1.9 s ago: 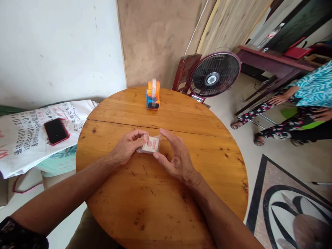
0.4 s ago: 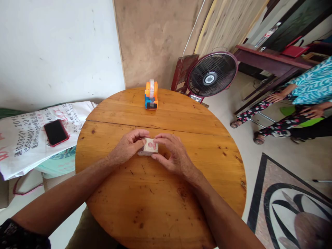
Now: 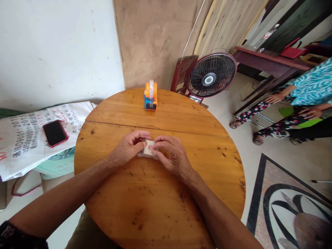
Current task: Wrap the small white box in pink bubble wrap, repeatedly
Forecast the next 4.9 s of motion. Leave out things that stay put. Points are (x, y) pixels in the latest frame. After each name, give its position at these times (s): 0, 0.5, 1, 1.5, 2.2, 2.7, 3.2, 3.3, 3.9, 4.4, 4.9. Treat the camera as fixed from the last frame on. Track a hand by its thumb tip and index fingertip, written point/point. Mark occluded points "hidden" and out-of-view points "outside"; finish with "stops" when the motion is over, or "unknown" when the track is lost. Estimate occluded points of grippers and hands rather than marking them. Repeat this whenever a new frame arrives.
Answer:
left hand: (150, 144)/(149, 136) (149, 145)/(151, 136) (150, 144)/(152, 137) (150, 144)/(151, 139) (149, 144)/(152, 139) (149, 144)/(152, 139) stops
right hand: (154, 149)/(153, 149) (157, 146)/(155, 148) (156, 146)/(155, 150) (164, 144)/(161, 145) (156, 147)/(154, 149) (154, 150)/(152, 150) (156, 147)/(154, 150) (157, 146)/(155, 150) (154, 148)/(152, 151) (153, 150)/(151, 153) (154, 158)/(155, 133)

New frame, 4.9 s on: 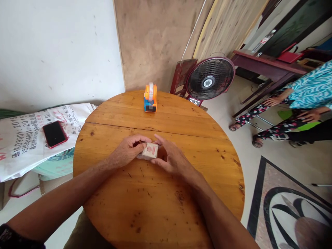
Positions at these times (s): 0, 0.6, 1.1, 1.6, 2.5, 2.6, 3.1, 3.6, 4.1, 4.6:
small white box with red logo: (150, 151) (150, 151) (150, 151) (151, 152) (152, 166) (152, 168) (144, 179) (148, 174) (142, 162) (143, 158)
pink bubble wrap sheet: (148, 152) (149, 152) (148, 152) (150, 153) (156, 156) (156, 157) (151, 164) (149, 163) (152, 148) (151, 146)
left hand: (148, 144)/(151, 143) (148, 144)/(151, 142) (149, 145)/(151, 141) (150, 150)/(150, 138) (153, 156)/(156, 144) (153, 153)/(155, 149) (149, 154)/(154, 151) (151, 152)/(155, 142) (139, 138)/(140, 132) (145, 140)/(143, 137)
right hand: (153, 160)/(154, 135) (170, 147)/(167, 144) (151, 152)/(151, 148) (159, 144)/(157, 146) (180, 130)/(177, 135) (180, 129)/(177, 134) (187, 127)/(181, 129) (150, 150)/(159, 150) (171, 136)/(175, 143) (167, 136)/(162, 137)

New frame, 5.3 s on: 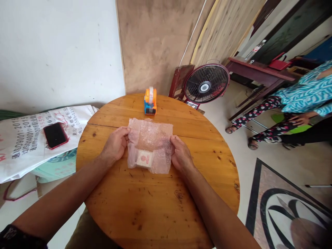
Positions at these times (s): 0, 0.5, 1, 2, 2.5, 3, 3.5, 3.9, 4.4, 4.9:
small white box with red logo: (144, 159) (147, 157) (147, 157) (147, 157) (147, 157) (147, 157) (162, 150) (186, 147) stops
pink bubble wrap sheet: (150, 145) (149, 144) (152, 144) (145, 156) (142, 161) (139, 160) (143, 163) (142, 163) (144, 158) (148, 154)
left hand: (133, 129)/(130, 132) (129, 128)/(127, 124) (130, 155)/(141, 150) (140, 166)/(148, 134) (145, 166)/(151, 143) (146, 166)/(148, 153) (146, 168)/(149, 134) (146, 166)/(149, 143) (145, 165)/(149, 137) (145, 163)/(147, 144)
right hand: (170, 135)/(172, 142) (172, 137)/(172, 136) (172, 138)/(171, 133) (172, 141)/(173, 134) (179, 157)/(172, 157) (149, 188)/(138, 187) (167, 157)/(159, 141) (188, 150)/(184, 137) (157, 156)/(152, 152) (159, 145)/(157, 136)

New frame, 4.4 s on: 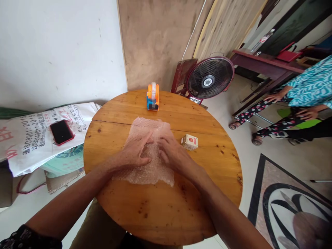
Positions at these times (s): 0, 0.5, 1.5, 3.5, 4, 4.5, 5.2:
small white box with red logo: (190, 142) (190, 142) (189, 140) (152, 145) stops
pink bubble wrap sheet: (148, 152) (152, 149) (146, 152) (145, 152) (145, 153) (148, 152) (152, 146)
left hand: (150, 159)/(153, 132) (150, 158)/(151, 140) (152, 164)/(150, 148) (139, 152)/(149, 129) (136, 149)/(148, 130) (136, 149)/(148, 128) (146, 181)/(149, 157)
right hand: (161, 150)/(156, 147) (163, 140)/(160, 132) (189, 142)/(191, 133) (154, 154)/(151, 141) (155, 154)/(152, 141) (156, 148)/(157, 130) (165, 136)/(162, 125)

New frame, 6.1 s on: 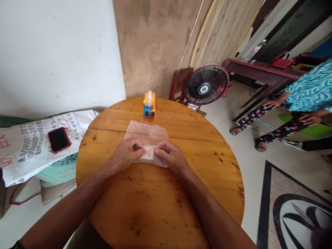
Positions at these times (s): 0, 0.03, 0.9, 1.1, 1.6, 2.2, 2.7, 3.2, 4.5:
small white box with red logo: (147, 154) (147, 154) (144, 155) (144, 155) (141, 157) (143, 157) (142, 158) (150, 157) (147, 155)
pink bubble wrap sheet: (147, 143) (148, 144) (146, 142) (146, 143) (141, 146) (142, 146) (147, 144) (147, 141) (156, 149)
left hand: (145, 151)/(143, 152) (145, 151)/(143, 152) (146, 153)/(142, 152) (145, 151)/(144, 148) (127, 149)/(123, 145) (131, 155)/(129, 153) (142, 152)/(137, 153) (144, 156)/(146, 159) (146, 161)/(149, 158)
right hand: (155, 149)/(157, 150) (155, 149)/(158, 151) (148, 162)/(146, 156) (148, 161)/(145, 155) (147, 162)/(143, 155) (146, 162)/(142, 155) (146, 162)/(140, 154) (148, 161)/(146, 145) (154, 133)/(146, 123)

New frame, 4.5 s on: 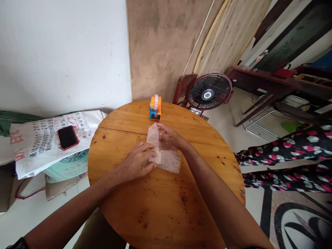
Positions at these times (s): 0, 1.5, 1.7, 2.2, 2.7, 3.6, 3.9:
pink bubble wrap sheet: (161, 150) (160, 147) (159, 148) (156, 146) (156, 143) (159, 145) (159, 145)
left hand: (152, 161)/(155, 158) (152, 161)/(157, 159) (153, 160)/(156, 158) (151, 161)/(158, 158) (154, 160)/(155, 154) (152, 155)/(157, 151) (152, 155)/(159, 150)
right hand: (160, 135)/(152, 125) (168, 158)/(167, 158) (168, 158)/(169, 159) (160, 150)/(163, 154) (161, 159)/(156, 151) (227, 165)/(238, 161) (219, 155)/(240, 165)

